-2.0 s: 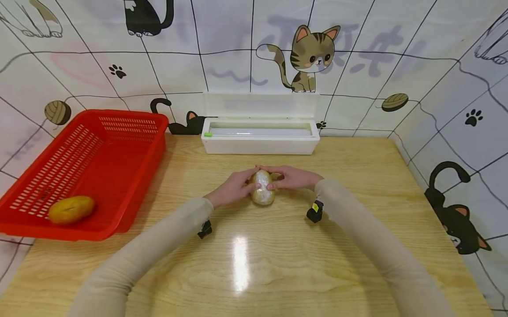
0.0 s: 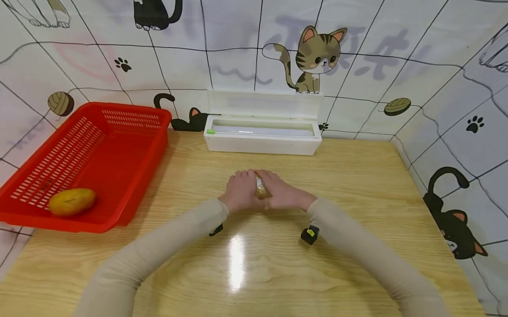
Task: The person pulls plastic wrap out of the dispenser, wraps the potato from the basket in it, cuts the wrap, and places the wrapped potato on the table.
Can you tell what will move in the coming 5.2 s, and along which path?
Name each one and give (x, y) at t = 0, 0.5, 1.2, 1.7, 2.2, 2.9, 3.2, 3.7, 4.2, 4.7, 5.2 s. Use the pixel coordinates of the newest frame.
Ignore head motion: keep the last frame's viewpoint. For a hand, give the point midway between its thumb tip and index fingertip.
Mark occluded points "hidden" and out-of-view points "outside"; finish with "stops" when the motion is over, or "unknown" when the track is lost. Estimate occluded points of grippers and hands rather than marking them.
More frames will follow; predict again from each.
pale potato in plastic wrap: (260, 188) (260, 189) (258, 188) (263, 190) (267, 184) (265, 182) (265, 184) (268, 179) (267, 182) (270, 177) (285, 170)
left hand: (263, 190) (265, 191) (259, 191) (267, 192) (268, 182) (265, 186) (269, 187) (268, 179) (267, 180) (271, 177) (260, 165)
right hand: (259, 181) (261, 187) (265, 187) (269, 191) (272, 189) (266, 187) (269, 189) (275, 181) (268, 181) (273, 182) (289, 169)

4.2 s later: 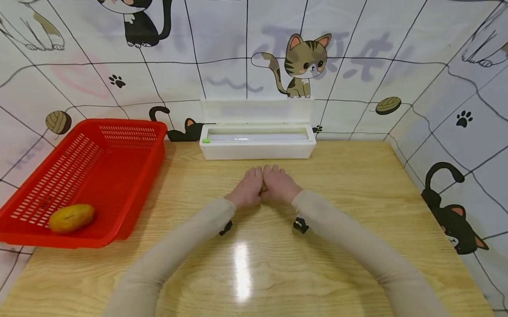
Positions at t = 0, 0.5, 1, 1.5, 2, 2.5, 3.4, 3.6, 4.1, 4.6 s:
pale potato in plastic wrap: (263, 187) (265, 181) (279, 174) (358, 165) (360, 167) (360, 168) (364, 170) stops
left hand: (263, 184) (267, 182) (255, 170) (231, 170) (228, 171) (230, 166) (217, 144) (218, 144) (219, 141) (216, 134)
right hand: (264, 186) (269, 187) (284, 173) (358, 161) (362, 162) (359, 159) (308, 138) (307, 140) (307, 139) (305, 136)

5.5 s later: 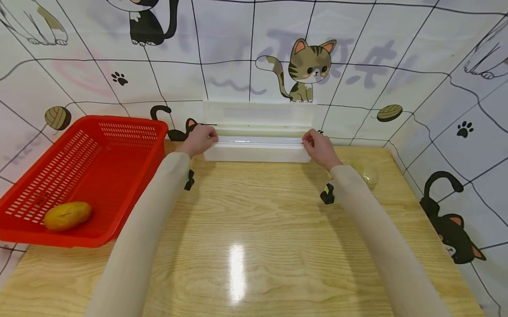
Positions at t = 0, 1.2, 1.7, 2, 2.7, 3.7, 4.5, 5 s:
clear plastic wrap sheet: (260, 139) (260, 138) (259, 137) (259, 135) (259, 129) (259, 116) (259, 104) (260, 94)
left hand: (220, 140) (220, 136) (217, 129) (216, 122) (212, 112) (206, 82) (201, 54) (197, 34)
right hand: (307, 141) (306, 139) (309, 134) (311, 127) (313, 115) (321, 89) (328, 63) (335, 43)

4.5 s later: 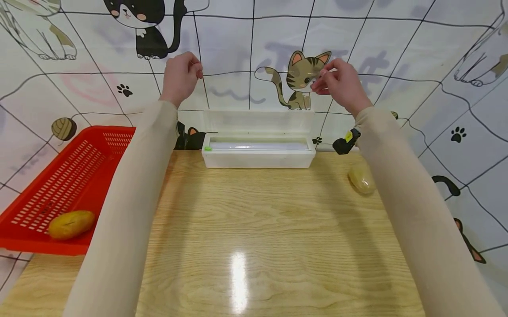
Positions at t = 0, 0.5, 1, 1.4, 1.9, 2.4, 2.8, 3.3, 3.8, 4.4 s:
clear plastic wrap sheet: (259, 112) (259, 103) (261, 97) (263, 104) (260, 122) (259, 145) (260, 172) (260, 193) (259, 196) (259, 201)
left hand: (203, 65) (199, 47) (196, 32) (199, 52) (190, 87) (191, 137) (193, 185) (204, 229) (210, 236) (207, 253)
right hand: (323, 72) (330, 54) (337, 41) (341, 52) (347, 85) (347, 128) (340, 169) (322, 218) (310, 235) (313, 250)

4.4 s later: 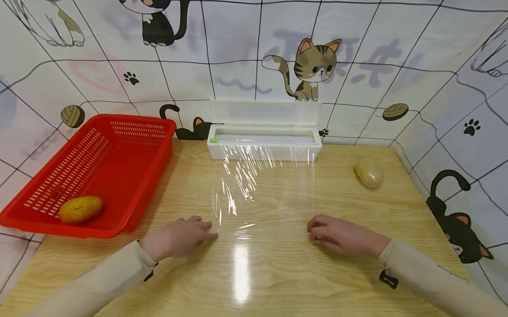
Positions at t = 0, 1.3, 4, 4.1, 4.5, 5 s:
left hand: (212, 241) (195, 260) unknown
right hand: (317, 242) (317, 242) (316, 241) (316, 241) (314, 235) (316, 231)

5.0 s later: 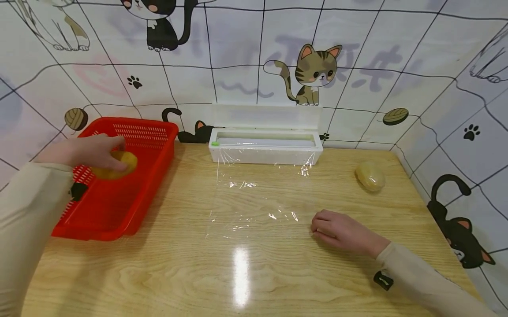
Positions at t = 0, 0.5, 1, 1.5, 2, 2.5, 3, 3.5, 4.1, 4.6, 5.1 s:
golden yellow potato: hidden (173, 147) (224, 166) (257, 189) (266, 198) stops
clear plastic wrap sheet: (262, 195) (262, 195) (261, 195) (261, 197) (262, 196) (262, 196) (263, 196) (265, 189) (267, 184) stops
right hand: (316, 234) (314, 234) (313, 234) (313, 234) (313, 233) (313, 233) (312, 234) (316, 216) (321, 200) (320, 187) (319, 183)

